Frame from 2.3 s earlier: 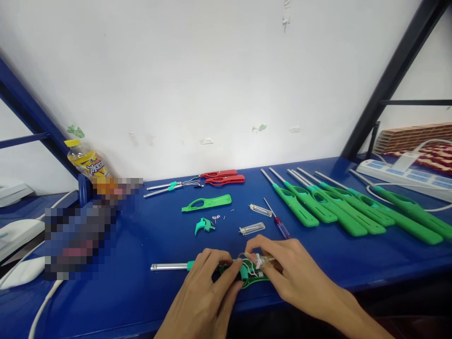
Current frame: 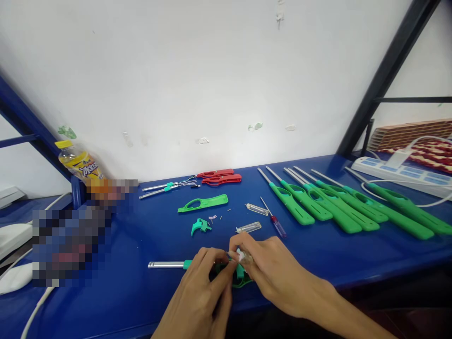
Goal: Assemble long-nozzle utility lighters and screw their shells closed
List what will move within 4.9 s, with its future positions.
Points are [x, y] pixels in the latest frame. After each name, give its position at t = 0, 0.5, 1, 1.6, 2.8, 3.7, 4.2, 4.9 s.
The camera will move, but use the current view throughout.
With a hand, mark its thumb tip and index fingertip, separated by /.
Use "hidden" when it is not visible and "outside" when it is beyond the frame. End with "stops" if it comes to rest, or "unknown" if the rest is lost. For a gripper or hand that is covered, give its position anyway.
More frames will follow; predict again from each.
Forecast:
clear lighter fuel tank: [245, 258] [252, 261] [250, 265] [263, 248] [262, 248] [260, 255] [260, 257] [260, 260]
left hand: [225, 278]/[247, 260] [221, 270]/[239, 260] [223, 259]/[236, 260] [221, 262]/[232, 261] [229, 256]/[240, 251] [228, 259]/[241, 256] [230, 262]/[244, 256] [231, 262]/[242, 246]
right hand: [242, 256]/[235, 261] [245, 253]/[241, 261] [243, 260]/[237, 267] [256, 247]/[259, 252] [253, 249]/[250, 251] [252, 259]/[251, 260] [252, 261]/[250, 259] [250, 264]/[251, 260]

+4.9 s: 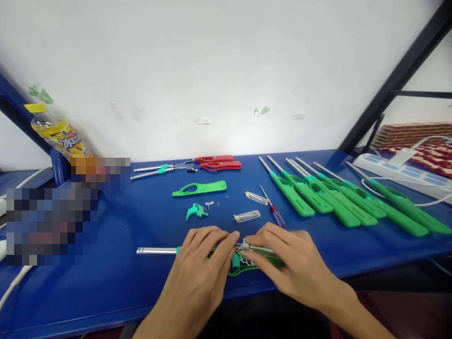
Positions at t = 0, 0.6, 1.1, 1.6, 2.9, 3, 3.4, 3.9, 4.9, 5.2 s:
left hand: [228, 251]/[241, 235] [220, 255]/[232, 242] [202, 250]/[218, 240] [196, 253]/[217, 242] [218, 264]/[238, 247] [219, 265]/[238, 247] [239, 269]/[241, 252] [238, 267]/[242, 254] [238, 268]/[248, 255] [237, 268]/[247, 257]
right hand: [248, 253]/[249, 249] [256, 250]/[253, 249] [256, 248]/[254, 247] [253, 248]/[251, 248] [256, 251]/[252, 256] [255, 251]/[251, 255] [256, 251]/[252, 257] [260, 246]/[254, 249] [261, 253]/[254, 256] [264, 252]/[251, 247]

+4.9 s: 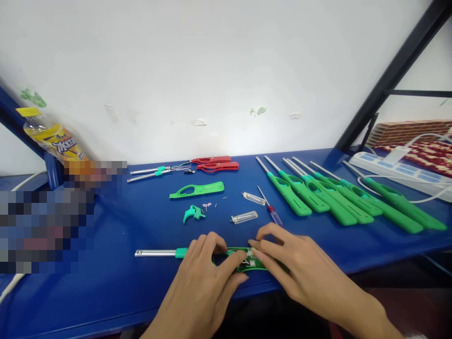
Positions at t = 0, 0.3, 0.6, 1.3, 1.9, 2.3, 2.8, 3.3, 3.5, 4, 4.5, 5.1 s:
green long-nozzle lighter body: [230, 258] [229, 257] [230, 256] [230, 258] [229, 256] [228, 259] [231, 258] [228, 257] [226, 264] [223, 260] stops
clear lighter fuel tank: [258, 254] [260, 254] [261, 254] [260, 254] [260, 251] [259, 254] [253, 263] [253, 263] [253, 263] [253, 263] hidden hidden
green lighter shell cover: [198, 189] [198, 189] [198, 189] [198, 189] [198, 189] [198, 189] [198, 189] [192, 187] [205, 184] [260, 251] [249, 259] [247, 261]
left hand: [235, 270]/[246, 257] [235, 270]/[244, 258] [234, 269]/[244, 257] [234, 269]/[245, 258] [233, 270]/[244, 258] [235, 272]/[242, 258] [248, 282]/[237, 258] [253, 275]/[235, 261] [238, 281]/[237, 262] [204, 257]/[208, 224] [199, 254]/[216, 245] [196, 250]/[213, 245]
right hand: [259, 254]/[252, 257] [262, 253]/[248, 248] [262, 251]/[246, 246] [262, 247]/[262, 260] [262, 247]/[267, 263] [262, 250]/[255, 254] [252, 224]/[246, 222] [210, 188]/[201, 188] [226, 185]/[215, 179] [282, 268]/[261, 235] [262, 271]/[244, 246] [260, 269]/[242, 246]

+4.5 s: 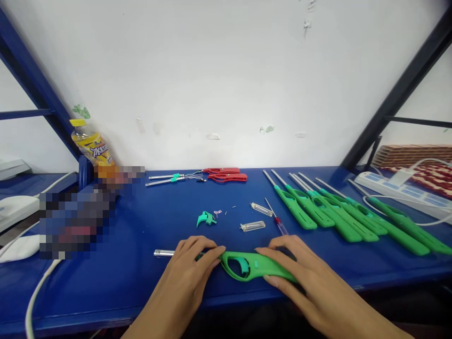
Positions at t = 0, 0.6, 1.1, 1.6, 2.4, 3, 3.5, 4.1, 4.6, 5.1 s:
green long-nozzle lighter body: [235, 264] [235, 265] [236, 264] [237, 266] [240, 273] [223, 261] [212, 261] [206, 260] stops
green lighter shell cover: [260, 265] [257, 266] [257, 266] [256, 266] [261, 275] [242, 261] [233, 263] [228, 254] [226, 253] [228, 258]
tiny metal screw: [234, 206] [234, 206] [234, 206] [234, 206] [234, 206] [234, 206] [234, 206] [236, 198] [239, 187] [253, 245]
left hand: [214, 255]/[229, 249] [211, 252]/[225, 249] [207, 253]/[227, 250] [208, 255]/[215, 255] [210, 263]/[233, 260] [204, 263]/[237, 247] [224, 272]/[229, 252] [216, 258]/[221, 254] [217, 266]/[230, 244] [219, 267]/[229, 244]
right hand: [271, 278]/[254, 252] [270, 275]/[253, 252] [271, 275]/[252, 253] [270, 276]/[254, 255] [272, 285]/[255, 260] [249, 272]/[234, 255] [239, 204]/[237, 202] [237, 194]/[236, 197] [245, 189]/[238, 190] [255, 243]/[259, 249]

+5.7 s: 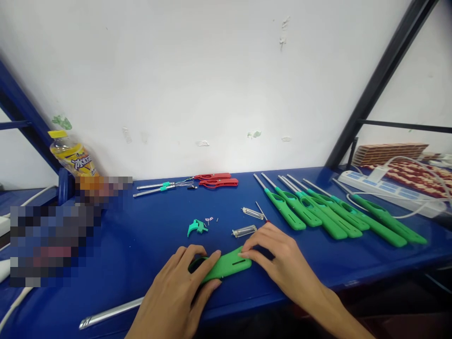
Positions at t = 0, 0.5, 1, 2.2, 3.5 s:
small screwdriver with purple-red handle: [263, 216] [263, 216] [268, 225] [254, 223] [251, 225]
right hand: [242, 250]/[245, 257] [244, 255]/[248, 265] [267, 232]/[271, 222] [255, 203]/[253, 222] [248, 221]/[241, 215]

